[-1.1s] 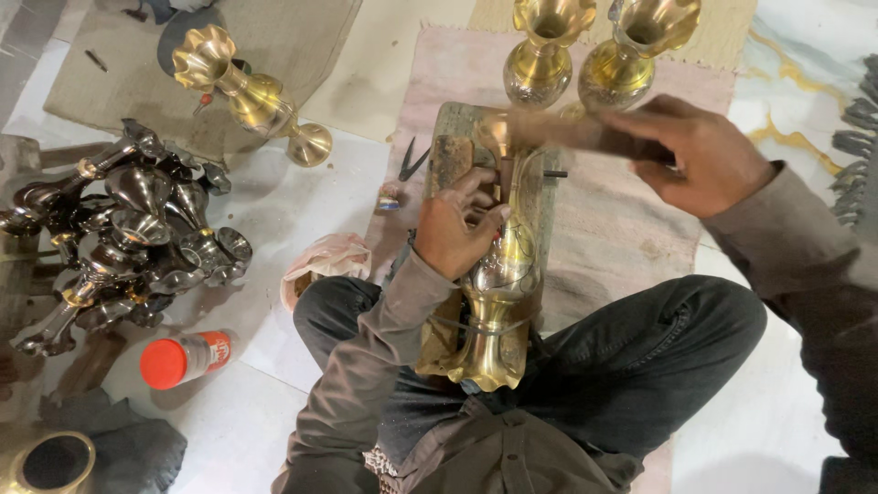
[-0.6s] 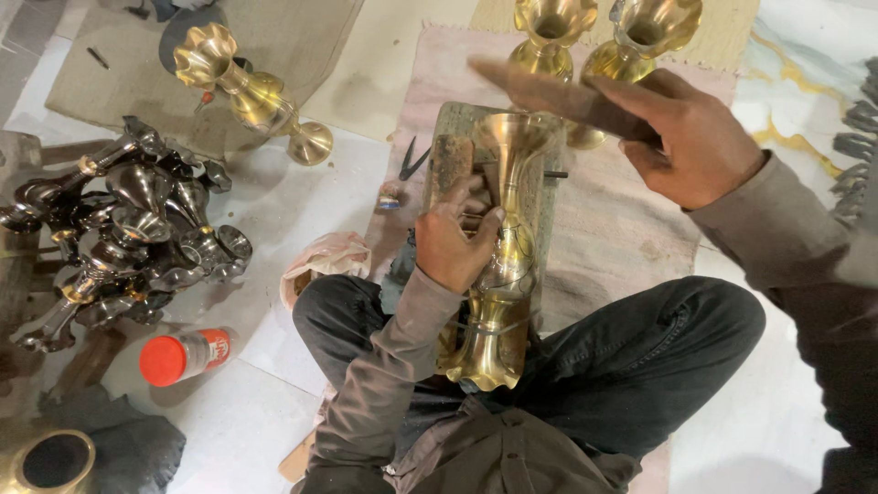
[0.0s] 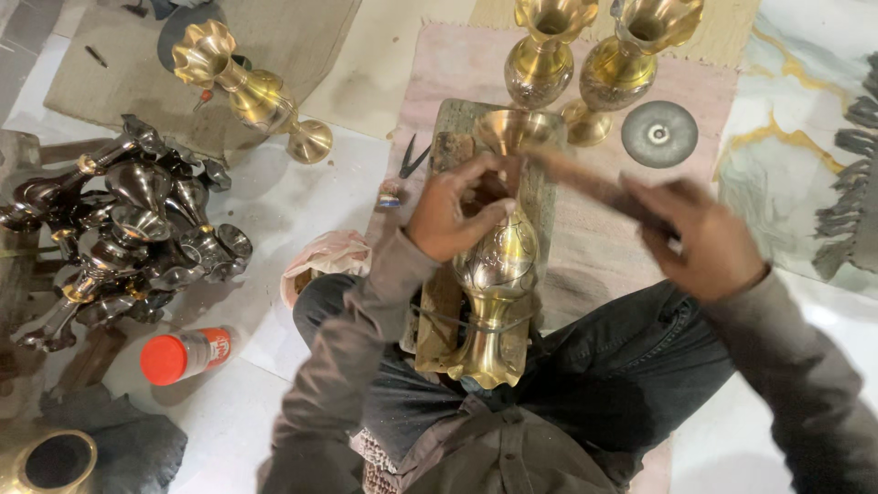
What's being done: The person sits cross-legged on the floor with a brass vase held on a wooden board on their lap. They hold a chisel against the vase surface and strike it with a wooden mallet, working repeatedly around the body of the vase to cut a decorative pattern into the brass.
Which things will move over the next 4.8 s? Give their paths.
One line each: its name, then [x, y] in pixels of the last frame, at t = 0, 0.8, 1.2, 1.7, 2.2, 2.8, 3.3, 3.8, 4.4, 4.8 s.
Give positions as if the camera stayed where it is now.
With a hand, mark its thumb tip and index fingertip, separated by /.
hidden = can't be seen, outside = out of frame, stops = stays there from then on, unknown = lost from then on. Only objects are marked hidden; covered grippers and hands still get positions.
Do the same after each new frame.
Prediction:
small chisel with red tip: [510, 184] [545, 225] [548, 233] [551, 235] [549, 229] [549, 234] [549, 222] [551, 226] stops
flat wooden mallet: [604, 189] [620, 259] [700, 236] [660, 274] [670, 258] [626, 270] [608, 271] [644, 263] [631, 258] [668, 263]
left hand: [514, 205]/[513, 171] [531, 236]/[567, 209] [528, 243]/[568, 227] [529, 242]/[570, 228] [531, 240]/[564, 221] [525, 243]/[563, 228] [531, 233]/[567, 208] [532, 238]/[566, 217] stops
right hand: [649, 234]/[629, 180] [633, 306]/[646, 255] [651, 302]/[679, 270] [645, 311]/[664, 260] [641, 308]/[679, 265] [640, 319]/[666, 272] [616, 320]/[619, 269] [638, 302]/[667, 253] [643, 305]/[667, 256] [649, 306]/[667, 256]

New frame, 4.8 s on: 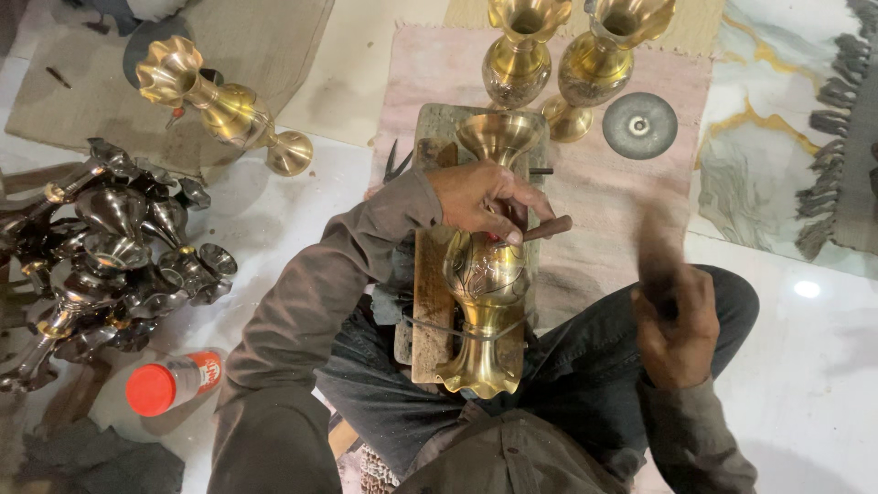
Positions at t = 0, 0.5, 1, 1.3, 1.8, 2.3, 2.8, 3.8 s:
small chisel with red tip: [535, 232] [533, 231] [475, 180] [474, 204] [473, 210] [435, 223] [437, 193] [445, 188]
flat wooden mallet: [657, 258] [618, 253] [573, 280] [577, 260] [575, 226] [580, 237] [577, 86] [555, 83]
left hand: [518, 244]/[548, 220] [514, 243]/[545, 222] [475, 199]/[479, 159] [481, 222]/[477, 180] [486, 223]/[460, 178] [450, 234]/[418, 197] [453, 191]/[428, 170] [461, 182]/[445, 163]
right hand: [641, 301]/[655, 251] [646, 302]/[662, 251] [592, 323]/[596, 273] [608, 304]/[606, 255] [628, 256]/[605, 212] [586, 282]/[592, 236] [538, 123]/[542, 105] [518, 128]/[532, 127]

